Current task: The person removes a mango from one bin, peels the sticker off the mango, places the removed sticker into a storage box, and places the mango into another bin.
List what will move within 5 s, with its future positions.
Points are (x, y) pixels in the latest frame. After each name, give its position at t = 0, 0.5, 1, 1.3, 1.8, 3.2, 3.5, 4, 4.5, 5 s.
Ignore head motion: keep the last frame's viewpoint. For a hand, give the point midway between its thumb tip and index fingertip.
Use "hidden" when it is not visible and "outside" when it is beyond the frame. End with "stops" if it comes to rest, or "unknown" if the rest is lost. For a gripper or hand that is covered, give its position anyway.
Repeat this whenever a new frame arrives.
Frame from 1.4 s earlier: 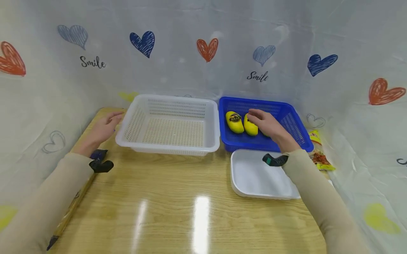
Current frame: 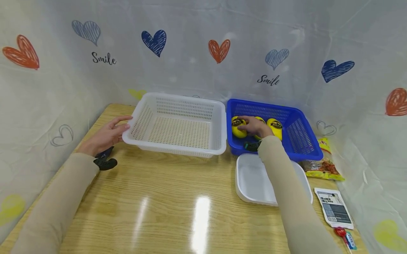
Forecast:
yellow mango: (239, 127) (243, 121) (224, 154) (208, 188) (199, 186) stops
black and gold sticker: (238, 122) (242, 116) (222, 151) (205, 185) (198, 181) (201, 183) (201, 183) (227, 162) (252, 169) (247, 176)
left hand: (128, 122) (129, 123) (130, 123) (129, 123) (129, 121) (201, 185) stops
right hand: (237, 123) (241, 117) (225, 152) (206, 185) (197, 183) (205, 185) (204, 181) (228, 160) (253, 166) (247, 175)

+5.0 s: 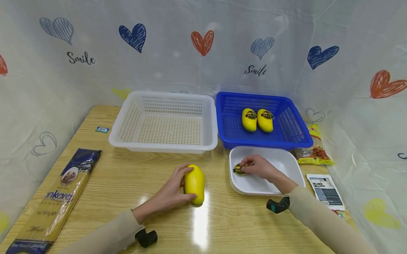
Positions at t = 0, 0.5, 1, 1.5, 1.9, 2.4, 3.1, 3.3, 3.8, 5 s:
yellow mango: (194, 185) (194, 185) (195, 185) (200, 191) (198, 191) (198, 190) (182, 172) (168, 135) (166, 132) (167, 136)
left hand: (194, 182) (194, 182) (195, 183) (188, 181) (129, 124) (113, 124) (118, 125) stops
right hand: (240, 169) (240, 171) (227, 168) (198, 187) (195, 189) (194, 189) (178, 169) (165, 132) (161, 128) (228, 123)

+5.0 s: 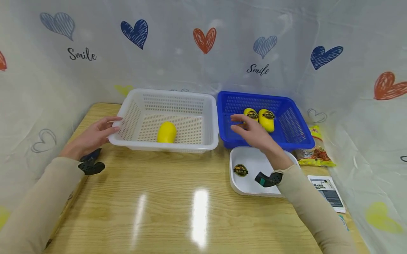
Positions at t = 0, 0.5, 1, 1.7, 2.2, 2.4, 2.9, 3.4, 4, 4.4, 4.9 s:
yellow mango: (251, 119) (251, 119) (251, 119) (246, 118) (244, 119) (244, 119) (246, 124) (246, 117) (217, 166) (203, 195) (196, 186)
black and gold sticker: (252, 114) (252, 114) (252, 114) (247, 114) (246, 112) (245, 114) (244, 119) (244, 112) (214, 162) (200, 189) (195, 181)
right hand: (229, 121) (258, 114) (252, 114) (246, 117) (242, 117) (241, 117) (243, 121) (244, 115) (217, 168) (202, 195) (195, 186)

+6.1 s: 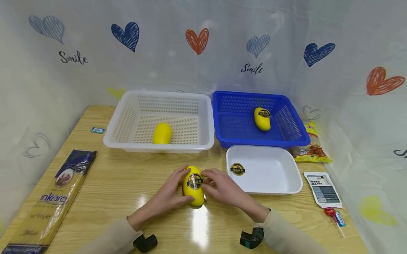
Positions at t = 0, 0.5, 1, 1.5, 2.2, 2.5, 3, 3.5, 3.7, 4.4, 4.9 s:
yellow mango: (193, 186) (192, 191) (196, 192) (191, 188) (190, 189) (190, 189) (190, 189) (190, 189) (191, 188) (192, 195) (189, 195)
black and gold sticker: (195, 181) (191, 186) (196, 187) (221, 168) (253, 169) stops
left hand: (191, 184) (193, 187) (199, 187) (192, 185) unknown
right hand: (199, 180) (197, 184) (198, 187) (224, 168) (252, 168) (252, 170) (253, 171) (245, 162) (225, 170) (193, 191) (188, 195)

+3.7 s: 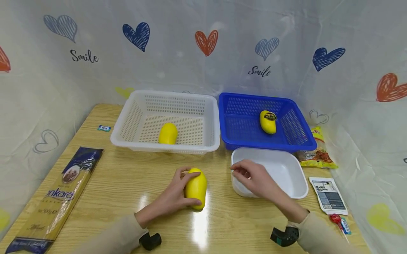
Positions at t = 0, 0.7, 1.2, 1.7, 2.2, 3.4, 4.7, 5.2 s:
yellow mango: (196, 188) (196, 196) (194, 196) (194, 195) (186, 160) (180, 134) (184, 134) (184, 134)
left hand: (200, 188) (183, 177) (124, 122) (118, 124) stops
right hand: (230, 172) (198, 192) (193, 195) (193, 194) (185, 160) (176, 131) (268, 114) (265, 118)

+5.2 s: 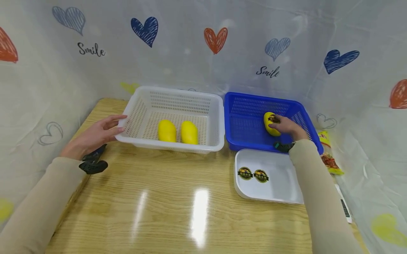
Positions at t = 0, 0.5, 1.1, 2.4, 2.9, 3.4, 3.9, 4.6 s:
yellow mango: (272, 124) (267, 125) (267, 123) (197, 190) stops
black and gold sticker: (275, 119) (265, 121) (265, 117) (196, 185) (200, 179) (196, 181) stops
left hand: (123, 122) (122, 123) (123, 122) (123, 123) (140, 130) (190, 183) (193, 183) (196, 184)
right hand: (271, 119) (265, 121) (265, 119) (196, 186) (199, 180) (198, 183) (198, 181) (196, 178)

